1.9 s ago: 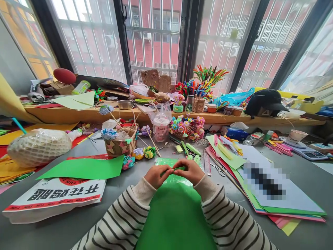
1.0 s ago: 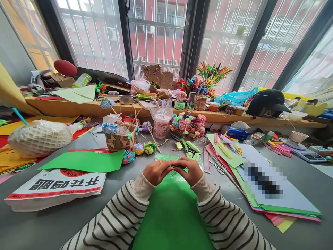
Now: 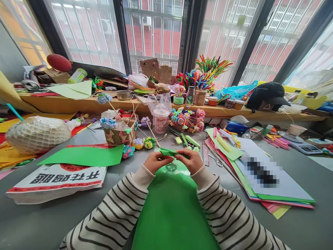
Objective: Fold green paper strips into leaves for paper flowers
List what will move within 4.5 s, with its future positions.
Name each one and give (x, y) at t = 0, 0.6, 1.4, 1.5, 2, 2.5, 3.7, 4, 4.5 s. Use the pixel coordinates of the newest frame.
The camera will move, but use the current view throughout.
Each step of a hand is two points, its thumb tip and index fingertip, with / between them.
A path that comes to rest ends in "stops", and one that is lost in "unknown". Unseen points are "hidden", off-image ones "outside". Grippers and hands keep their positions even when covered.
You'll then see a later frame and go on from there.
folded green paper strip: (171, 153) (176, 148) (182, 143) (181, 143) (178, 145) (174, 149) (174, 157) (170, 160) (171, 157)
tangle of thin dark wire: (171, 167) (171, 165) (167, 159) (167, 160) (170, 165) hidden hidden hidden hidden
left hand: (174, 162)/(173, 158) (176, 160)/(177, 163) (171, 154)/(170, 150) (172, 155)/(171, 152) (177, 159)/(176, 158) (171, 161)/(171, 158) (173, 148)/(170, 150) (171, 148)/(173, 149) (173, 154)/(174, 153)
right hand: (176, 157)/(174, 154) (179, 151)/(178, 148) (184, 146)/(183, 143) (184, 146)/(183, 143) (183, 147)/(180, 144) (179, 151)/(175, 149) (176, 157)/(174, 156) (174, 162)/(171, 161) (175, 160)/(173, 159)

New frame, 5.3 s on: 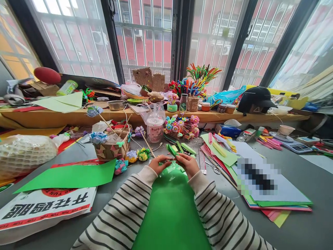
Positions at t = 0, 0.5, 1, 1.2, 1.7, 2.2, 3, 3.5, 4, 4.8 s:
left hand: (172, 163)/(173, 160) (171, 163)/(173, 161) (173, 164)/(174, 162) (172, 165)/(174, 162) (171, 161)/(173, 157) (168, 158)/(165, 150) (169, 158)/(173, 154) (170, 163)/(173, 162) (172, 159)/(169, 159) (172, 159)/(171, 158)

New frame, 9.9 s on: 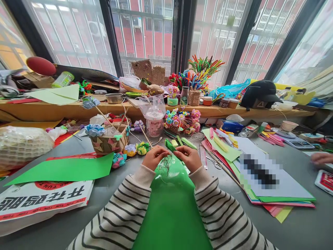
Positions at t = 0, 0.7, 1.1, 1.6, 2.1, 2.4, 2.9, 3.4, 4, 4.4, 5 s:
tangle of thin dark wire: (166, 164) (165, 166) (171, 159) (169, 161) (167, 160) (166, 159) (170, 158) (167, 159) stops
left hand: (169, 153)/(169, 155) (168, 152)/(169, 154) (178, 168)/(169, 149) (170, 156)/(171, 153) (169, 156)/(170, 154) (165, 162)/(165, 151) (173, 160)/(169, 150) (168, 156)/(170, 153) stops

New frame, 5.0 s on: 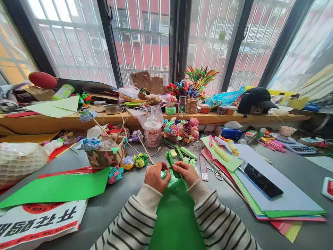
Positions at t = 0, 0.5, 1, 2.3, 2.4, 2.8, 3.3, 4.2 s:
left hand: (168, 171)/(166, 170) (168, 171)/(167, 171) (169, 170)/(167, 170) (166, 168)/(165, 169) (166, 167)/(166, 167) (166, 166)/(164, 165) (165, 164)/(166, 163) (162, 162)/(162, 166)
right hand: (173, 167)/(172, 166) (173, 166)/(172, 165) (174, 165)/(174, 164) (173, 164)/(172, 163) (173, 164)/(173, 163) (174, 163)/(173, 163) (174, 162)/(173, 162) (175, 161)/(175, 160)

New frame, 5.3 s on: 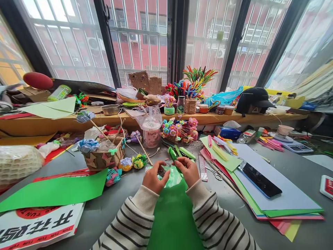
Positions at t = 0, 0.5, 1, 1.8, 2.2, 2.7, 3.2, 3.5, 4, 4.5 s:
folded green paper strip: (175, 160) (176, 162) (174, 163) (168, 165) (167, 165) (166, 165) (165, 166) (167, 165) (166, 166) (166, 171)
tangle of thin dark wire: (163, 170) (166, 171) (163, 170) hidden hidden (160, 182) (159, 183) (160, 183) (158, 184) (155, 184)
left hand: (168, 171)/(167, 165) (171, 170)/(170, 164) (167, 169)/(170, 163) (170, 166)/(169, 172) (170, 165)/(167, 173) (167, 165)/(164, 172) (165, 166)/(164, 172) (167, 166)/(165, 172) (168, 166)/(165, 173) (166, 168)/(161, 177)
right hand: (174, 161)/(176, 161) (175, 163)/(175, 161) (173, 163)/(173, 162) (172, 167)/(170, 167) (172, 167)/(169, 167) (168, 168)/(167, 165) (166, 170)/(167, 164) (169, 169)/(167, 164) (169, 169)/(167, 169) (171, 172)/(167, 171)

